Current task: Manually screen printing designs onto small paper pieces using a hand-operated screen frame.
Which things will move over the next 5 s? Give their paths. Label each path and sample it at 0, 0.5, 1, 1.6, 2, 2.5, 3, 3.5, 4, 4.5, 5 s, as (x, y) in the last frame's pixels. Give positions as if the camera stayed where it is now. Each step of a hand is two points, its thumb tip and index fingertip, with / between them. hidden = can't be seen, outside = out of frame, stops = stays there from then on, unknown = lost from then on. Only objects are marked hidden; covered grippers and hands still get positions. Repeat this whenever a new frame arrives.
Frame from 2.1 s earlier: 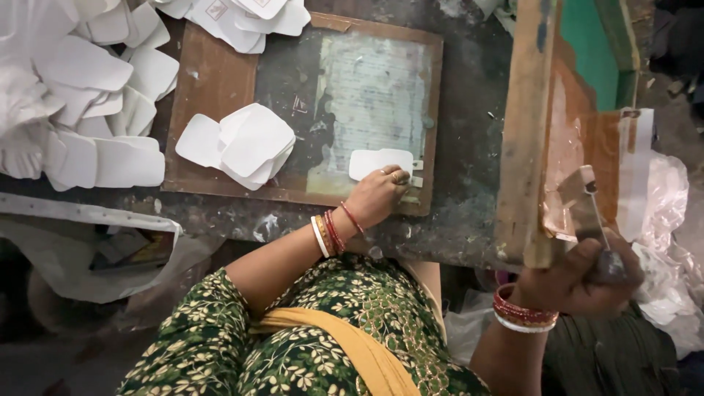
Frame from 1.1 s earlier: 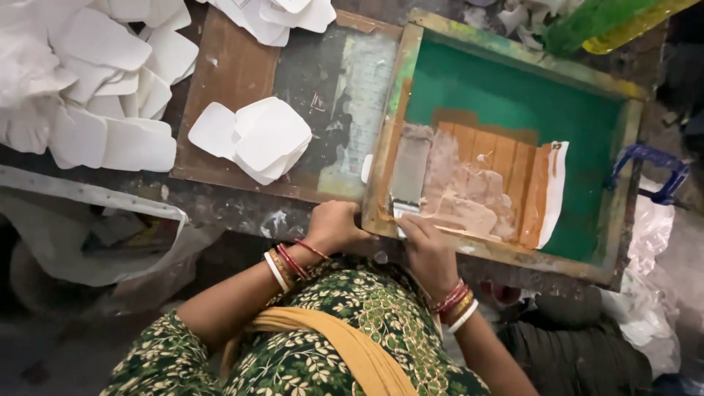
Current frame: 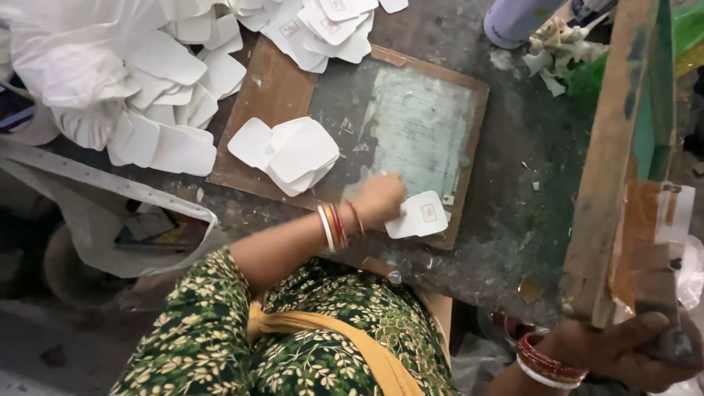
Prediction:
wooden screen printing frame with green mesh: (636, 154) (644, 163) (643, 163) (631, 175) (635, 182) (647, 167) (661, 151) (622, 181) (623, 168) (516, 176) (519, 169)
small ink-stained squeegee: (660, 288) (662, 285) (663, 282) (663, 285) (667, 290) (671, 289) (675, 287) (652, 282) (648, 267) (439, 208) (415, 230)
white rounded paper piece: (417, 216) (378, 16) (342, 3) hidden hidden hidden hidden hidden hidden hidden hidden
white rounded paper piece: hidden hidden hidden (365, 181) (365, 194) (375, 184) (414, 172) (410, 180) (401, 189) (381, 184) (381, 184)
white rounded paper piece: (303, 151) (303, 151) (297, 149) (365, 177) (345, 121) (325, 141) stops
left hand: (401, 207)/(393, 198) (354, 97)/(340, 89) (347, 179)/(343, 175) (369, 201)/(372, 196) (360, 117)/(362, 112) (385, 187)/(386, 158) (404, 179)/(403, 174) (415, 218)/(426, 207) (417, 225)/(427, 221) (383, 253)/(362, 239) (383, 251)/(362, 237)
right hand: (656, 319)/(684, 319) (665, 327)/(678, 325) (662, 326)/(670, 316) (667, 325)/(691, 325) (679, 323)/(691, 326) unknown

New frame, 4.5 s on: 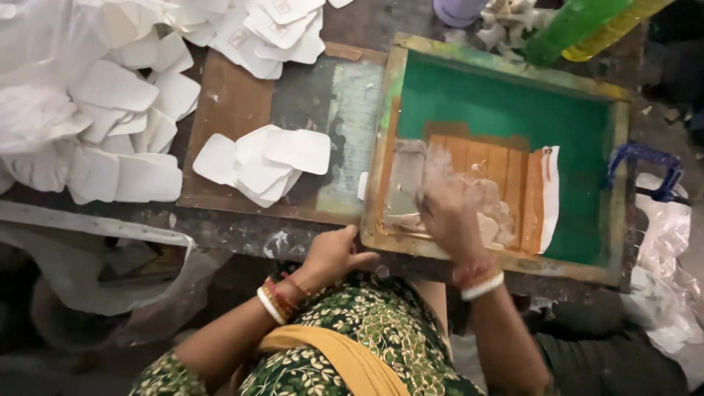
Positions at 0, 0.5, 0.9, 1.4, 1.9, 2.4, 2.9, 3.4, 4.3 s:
wooden screen printing frame with green mesh: (497, 158) (499, 151) (564, 134) (622, 145) (611, 151) (606, 168) (538, 144) (502, 157) (603, 133)
small ink-stained squeegee: (425, 200) (402, 226) (570, 249) (654, 273) (643, 269) (641, 274) (531, 252) (411, 166) (640, 259)
white rounded paper piece: (363, 186) (363, 186) (393, 194) (304, 27) hidden hidden hidden hidden hidden
white rounded paper piece: (297, 150) (297, 150) (297, 150) (297, 150) (360, 186) (391, 190) (375, 185) (375, 185) (377, 163)
left hand: (374, 251)/(353, 239) (374, 249)/(352, 237) (380, 194)/(372, 183) (313, 93)/(286, 67) (387, 221)/(389, 195) (400, 222)/(415, 206) (404, 252)/(414, 247) (374, 248)/(356, 234) (373, 150)/(374, 143)
right hand: (418, 199)/(423, 193) (405, 245)/(396, 228) (582, 283)/(602, 280) (618, 303)/(669, 322) (623, 294)/(676, 316) (662, 323)/(693, 303) (521, 254)/(528, 247) (410, 188)/(405, 178) (635, 306)/(689, 302)

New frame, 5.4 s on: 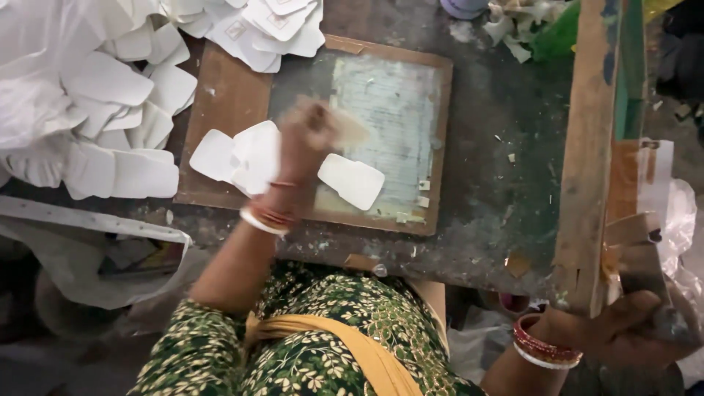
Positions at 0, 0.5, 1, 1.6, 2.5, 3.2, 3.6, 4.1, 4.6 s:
wooden screen printing frame with green mesh: (608, 148) (608, 144) (607, 144) (609, 142) (504, 152) (545, 133) (614, 124) (624, 117) (608, 141)
small ink-stained squeegee: (644, 259) (637, 251) (637, 253) (637, 250) (415, 166) (540, 242) (656, 246) (651, 238) (638, 248)
white rounded paper piece: (351, 180) (360, 177) (381, 139) (396, 173) (376, 180) (376, 180) (390, 187) outside hidden
white rounded paper piece: (338, 125) (277, 138) (277, 138) (277, 138) (277, 138) (277, 138) (277, 138) (274, 130) (391, 165)
left hand: (328, 119)/(327, 114) (361, 179)/(367, 159) (388, 161)/(387, 160) (405, 209)/(416, 195) (376, 241)/(355, 232) (406, 231)/(418, 205) (385, 158)/(386, 155) (295, 152)/(294, 143) (406, 193)/(417, 180)
right hand: (653, 295)/(667, 294) (643, 296)/(658, 288) (648, 287)/(652, 293) (651, 284)/(664, 284) (418, 190)/(413, 178) (521, 244)/(525, 235) (652, 293)/(692, 280) (666, 286)/(664, 281) (647, 282)/(672, 276)

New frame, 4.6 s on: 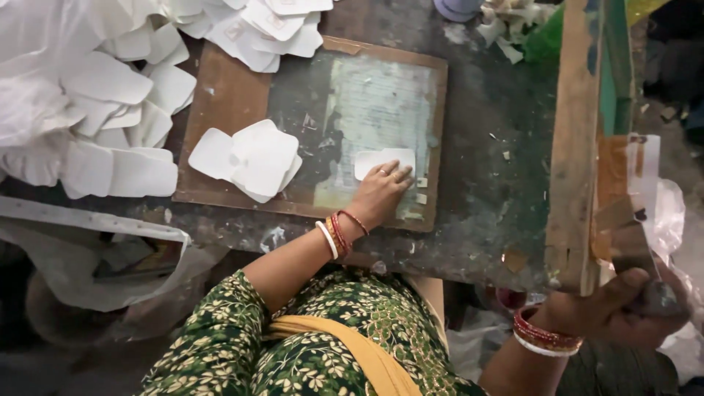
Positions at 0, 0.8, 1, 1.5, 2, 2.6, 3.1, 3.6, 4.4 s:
wooden screen printing frame with green mesh: (596, 137) (512, 137) (497, 138) (493, 145) (494, 142) (535, 127) (564, 123) (563, 121) (572, 138)
small ink-stained squeegee: (627, 242) (444, 216) (509, 213) (411, 175) (403, 217) (540, 255) (585, 249) (584, 239) (592, 239)
white rounded paper piece: (384, 164) (362, 175) (362, 175) (362, 175) (362, 175) (391, 174) outside hidden hidden
white rounded paper piece: hidden hidden hidden hidden hidden hidden hidden (261, 158) (389, 175)
white rounded paper piece: (267, 163) (267, 163) (267, 163) (267, 163) (267, 163) (267, 163) (270, 155) (268, 149) (276, 143)
left hand: (399, 192)/(411, 179) (378, 217)/(380, 230) (373, 242)/(347, 234) (372, 245)/(345, 232) (373, 245)/(348, 233) (377, 159)/(371, 154) (283, 162)/(272, 149) (282, 157)/(272, 148) (395, 209)/(406, 195)
right hand: (636, 276)/(661, 269) (460, 232)/(468, 222) (495, 206)/(504, 208) (412, 181)/(415, 179) (408, 241)/(401, 224) (532, 262)/(548, 258) (580, 278)/(597, 279) (582, 273)/(601, 270) (597, 269)/(611, 265)

